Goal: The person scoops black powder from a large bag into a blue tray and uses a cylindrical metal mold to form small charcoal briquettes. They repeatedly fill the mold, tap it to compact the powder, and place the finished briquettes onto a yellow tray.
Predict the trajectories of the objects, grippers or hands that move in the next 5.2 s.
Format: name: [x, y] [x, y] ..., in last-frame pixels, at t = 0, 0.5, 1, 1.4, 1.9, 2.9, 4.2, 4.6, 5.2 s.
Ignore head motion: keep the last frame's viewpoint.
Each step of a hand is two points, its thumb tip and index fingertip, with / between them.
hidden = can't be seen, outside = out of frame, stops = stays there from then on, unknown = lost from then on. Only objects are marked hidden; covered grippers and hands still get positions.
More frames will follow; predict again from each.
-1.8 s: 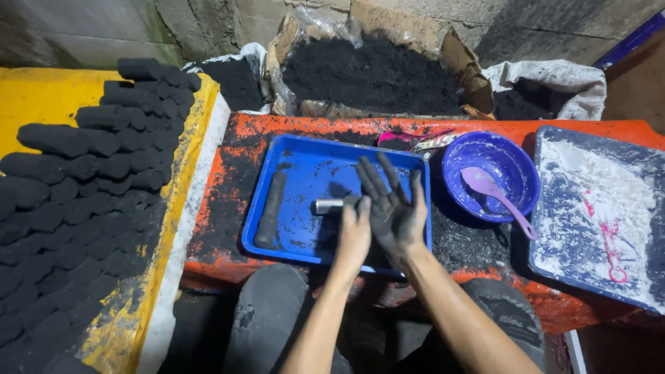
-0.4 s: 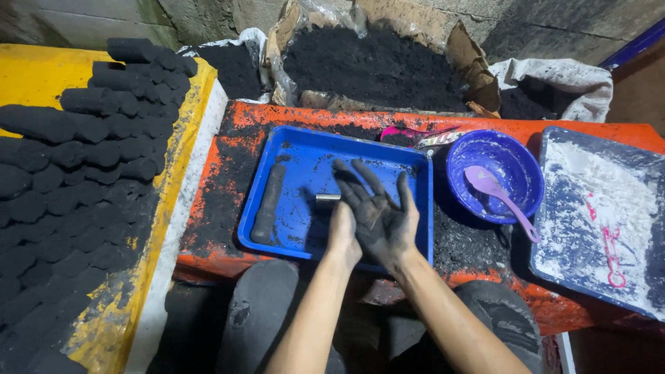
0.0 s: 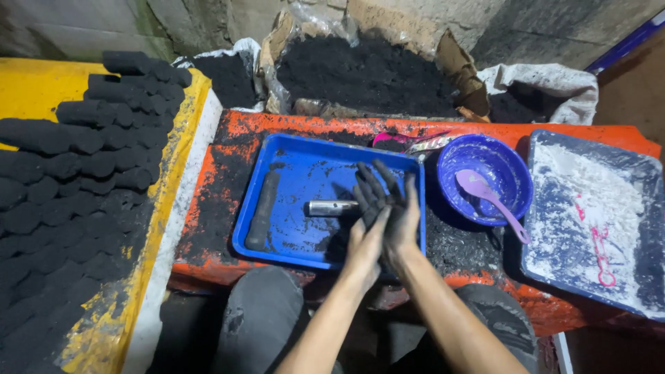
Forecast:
left hand: [377, 209]/[384, 206] [376, 203]/[381, 201] [370, 194]/[373, 194] [367, 190]/[369, 191] [367, 183]/[366, 186] [339, 190]/[344, 204] [331, 168]/[324, 156] [339, 190]/[354, 172] [310, 189]/[313, 188]
right hand: [413, 170]/[375, 160] [435, 163]/[388, 148] [391, 174]/[359, 165] [381, 175]/[350, 162] [406, 173]/[367, 157] [373, 179]/[332, 173] [345, 214]/[339, 191] [355, 182]/[357, 152] [406, 190]/[402, 190]

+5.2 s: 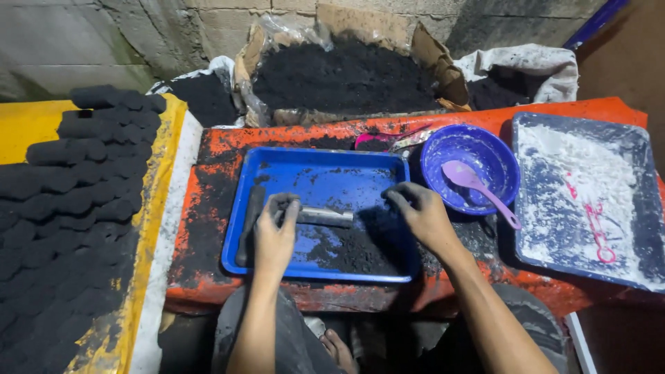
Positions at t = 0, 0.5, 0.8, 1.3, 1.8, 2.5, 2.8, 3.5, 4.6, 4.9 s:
cylindrical metal mold: [325, 216] [325, 216] [325, 216] [325, 216] [325, 216] [343, 215] [322, 206] [306, 201] [299, 201] [297, 201]
left hand: [291, 202]/[294, 201] [278, 194]/[276, 224] [306, 201]/[306, 209] [336, 208]/[345, 184] [271, 208]/[310, 184] [324, 227]/[326, 204] [324, 220]/[306, 201] [319, 214]/[299, 195] [314, 212]/[292, 196] [312, 212]/[290, 196]
right hand: [387, 192]/[383, 193] [418, 166]/[412, 190] [431, 164]/[401, 163] [442, 173]/[407, 172] [442, 171]/[409, 175] [378, 203]/[376, 198] [360, 235]/[355, 205] [362, 257]/[353, 233] [346, 271]/[349, 264] [354, 276]/[353, 265]

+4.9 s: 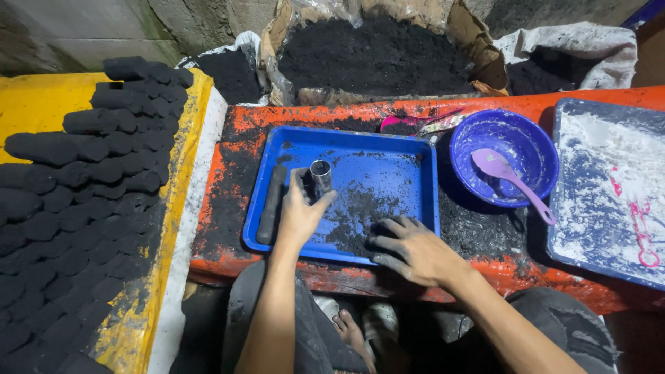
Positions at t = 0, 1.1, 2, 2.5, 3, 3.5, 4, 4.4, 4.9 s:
cylindrical metal mold: [321, 178] [325, 176] [366, 187] [368, 189] [370, 189] [364, 191] [331, 192] [318, 188] [323, 188]
left hand: [333, 192]/[312, 175] [339, 191]/[316, 175] [375, 206]/[353, 181] [371, 211]/[357, 183] [371, 213]/[356, 183] [367, 215]/[354, 183] [344, 206]/[327, 183] [330, 201]/[311, 182] [336, 203]/[314, 182]
right hand: [373, 259]/[372, 248] [379, 253]/[379, 245] [397, 136]/[387, 145] [412, 114]/[384, 139] [400, 126]/[376, 146] [381, 136]/[355, 148] [367, 251]/[364, 250] [342, 213]/[342, 184] [382, 247]/[383, 242]

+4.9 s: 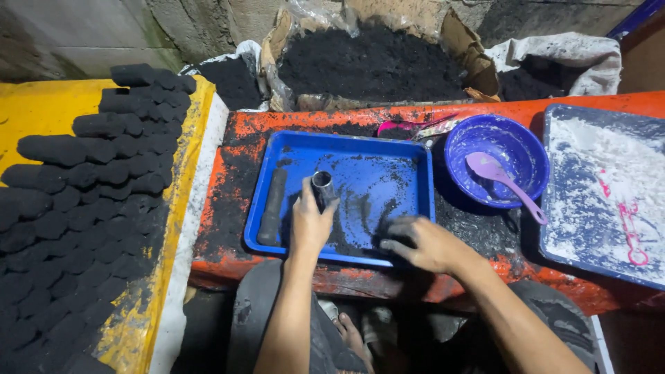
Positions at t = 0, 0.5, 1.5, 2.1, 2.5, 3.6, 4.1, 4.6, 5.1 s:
cylindrical metal mold: [323, 188] [327, 192] [356, 196] [360, 198] [358, 198] [337, 191] stops
left hand: [336, 203]/[315, 183] [340, 204]/[321, 183] [364, 213]/[348, 189] [361, 217]/[348, 188] [359, 219]/[346, 189] [347, 206]/[322, 185] stops
right hand: [380, 245]/[381, 240] [388, 268]/[387, 257] [378, 145]/[375, 154] [393, 129]/[366, 148] [380, 136]/[361, 154] [363, 214]/[365, 181] [364, 233]/[359, 211] [360, 214]/[365, 193] [374, 219]/[365, 197]

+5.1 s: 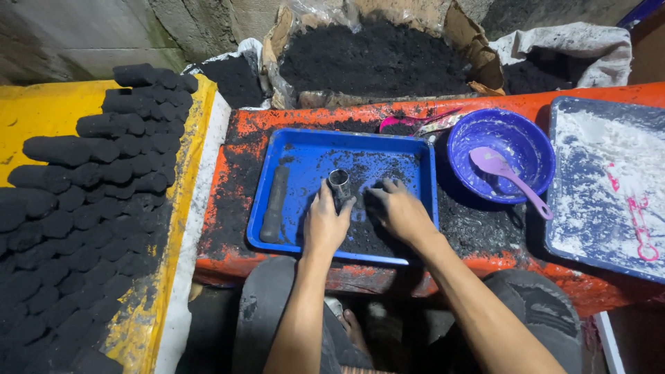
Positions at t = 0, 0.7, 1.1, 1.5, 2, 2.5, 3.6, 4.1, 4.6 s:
cylindrical metal mold: [340, 187] [345, 188] [353, 193] [351, 190] [335, 187] [334, 188] [354, 194] [363, 195] [362, 192]
left hand: [349, 201]/[326, 183] [353, 203]/[331, 184] [357, 212]/[345, 183] [357, 212]/[340, 184] [347, 200]/[322, 184] [347, 203]/[324, 185] [362, 209]/[343, 186] [365, 216]/[351, 186] [359, 220]/[351, 194]
right hand: [377, 216]/[368, 194] [369, 194]/[372, 188] [356, 177]/[357, 175] [360, 182]/[359, 171] [377, 261]/[378, 258] [396, 269]/[396, 253] [398, 157]/[394, 162] [395, 125]/[370, 150] [361, 145]/[367, 145]

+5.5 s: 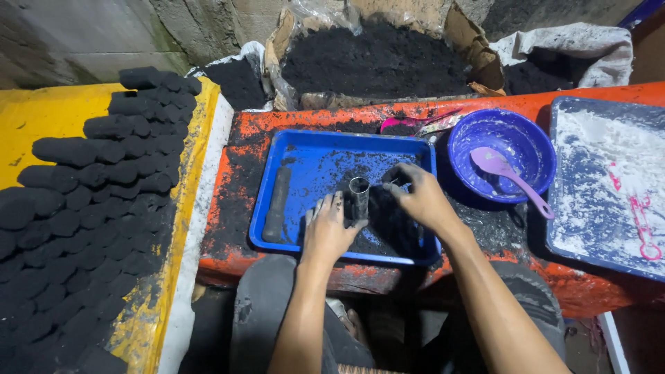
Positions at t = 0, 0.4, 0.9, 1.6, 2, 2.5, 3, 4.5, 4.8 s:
cylindrical metal mold: [359, 198] [359, 198] [358, 197] [317, 188] [318, 186] [324, 193] [349, 207] [334, 195] [313, 194]
left hand: [363, 225]/[339, 194] [323, 207]/[313, 207] [374, 218]/[355, 181] [324, 198]/[305, 181] [328, 196]/[308, 178] [334, 208]/[312, 187] [360, 221]/[342, 202] [343, 210]/[322, 190] [326, 203]/[301, 188]
right hand: [390, 185]/[387, 178] [400, 186]/[399, 179] [377, 200]/[372, 176] [348, 203]/[350, 181] [354, 239]/[347, 251] [386, 271]/[382, 237] [392, 261]/[405, 259] [363, 186]/[370, 164] [330, 206]/[327, 200]

